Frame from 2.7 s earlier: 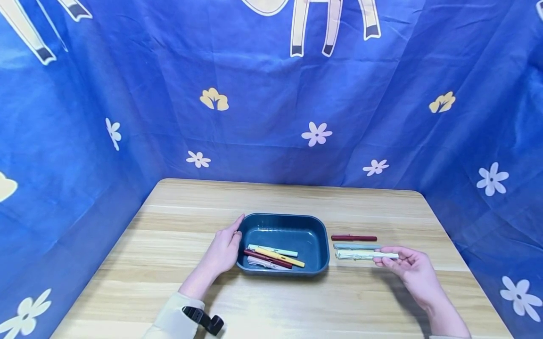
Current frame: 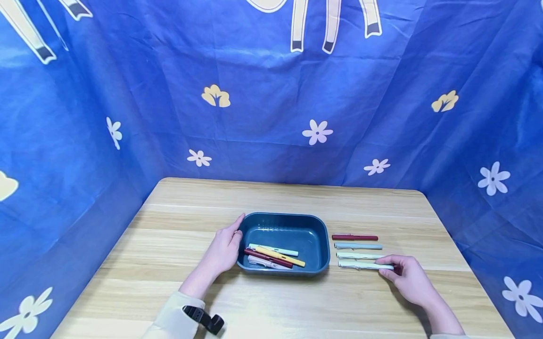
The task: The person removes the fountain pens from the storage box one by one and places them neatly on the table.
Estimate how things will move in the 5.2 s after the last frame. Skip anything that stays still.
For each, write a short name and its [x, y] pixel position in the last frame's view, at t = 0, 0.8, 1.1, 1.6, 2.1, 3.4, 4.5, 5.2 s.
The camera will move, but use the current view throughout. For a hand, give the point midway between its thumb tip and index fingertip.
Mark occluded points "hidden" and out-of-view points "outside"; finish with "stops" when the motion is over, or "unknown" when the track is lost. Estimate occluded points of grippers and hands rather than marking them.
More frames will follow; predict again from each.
right hand: [365, 269] [364, 269] [365, 268] [369, 260] [355, 249] [304, 240] [277, 240] [269, 248]

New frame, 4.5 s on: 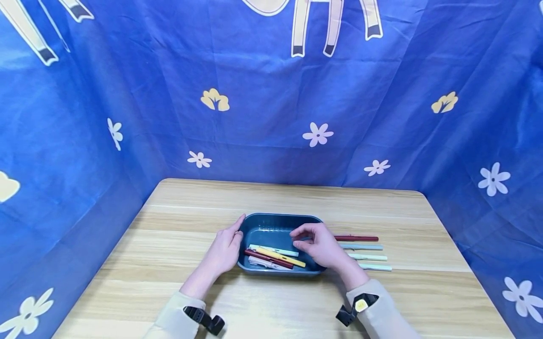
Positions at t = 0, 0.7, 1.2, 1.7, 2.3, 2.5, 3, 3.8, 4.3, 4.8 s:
mint green fountain pen: [274, 250] [274, 250] [274, 250] [274, 250] [273, 247] [274, 245] [274, 243] [278, 238] [288, 233] [307, 231]
right hand: [278, 241] [269, 248] [268, 252] [268, 253] [268, 247] [267, 245] [267, 242] [271, 237] [283, 233] [303, 230]

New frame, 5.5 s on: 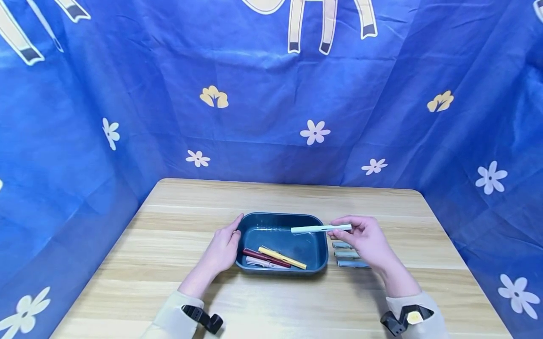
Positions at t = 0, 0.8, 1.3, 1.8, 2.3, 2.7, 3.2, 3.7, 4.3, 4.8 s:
mint green fountain pen: [322, 229] [343, 240] [357, 250] [366, 258] [370, 265] [371, 270] [371, 274] stops
right hand: [318, 229] [340, 242] [353, 251] [361, 259] [366, 267] [367, 273] [367, 276] stops

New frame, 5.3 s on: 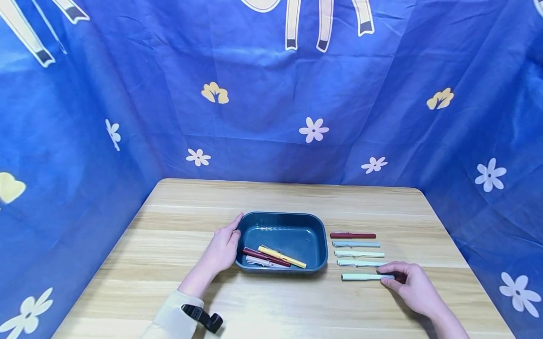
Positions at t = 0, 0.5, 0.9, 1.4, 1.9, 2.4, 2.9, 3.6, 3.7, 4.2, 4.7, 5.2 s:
right hand: [366, 278] [365, 269] [356, 261] [337, 252] [318, 247] [298, 244] [283, 244] [272, 247] [271, 249] [270, 258] [271, 257] [271, 253]

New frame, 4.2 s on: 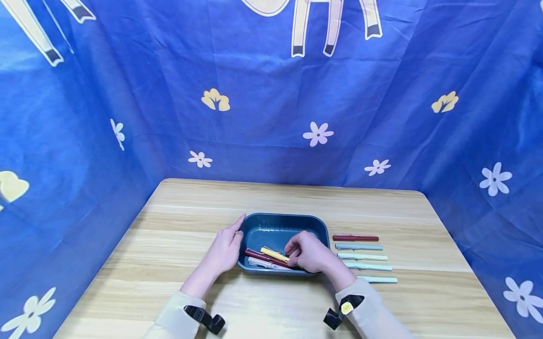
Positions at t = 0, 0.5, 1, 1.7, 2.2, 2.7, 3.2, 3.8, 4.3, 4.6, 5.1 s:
yellow fountain pen: [283, 257] [283, 258] [283, 257] [277, 250] [276, 243] [275, 243] [276, 238] [287, 233] [304, 234] [318, 238] [339, 249]
right hand: [273, 260] [275, 260] [275, 256] [266, 252] [269, 240] [268, 240] [272, 235] [285, 230] [304, 232] [319, 237] [343, 249]

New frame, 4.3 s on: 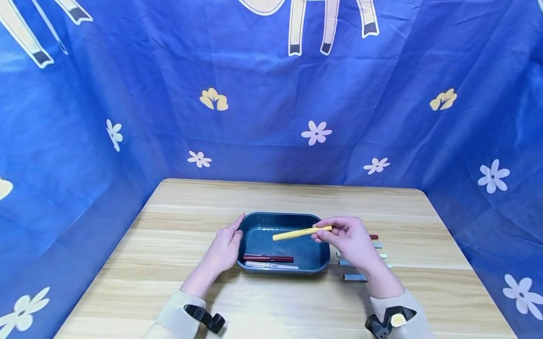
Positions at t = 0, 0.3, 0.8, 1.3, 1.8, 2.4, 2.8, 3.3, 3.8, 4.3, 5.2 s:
yellow fountain pen: [302, 233] [316, 237] [337, 247] [361, 261] [372, 273] [377, 284] [377, 290] stops
right hand: [303, 230] [317, 236] [341, 247] [366, 262] [378, 275] [381, 285] [379, 290] [378, 292] [377, 295] [376, 294] [378, 277]

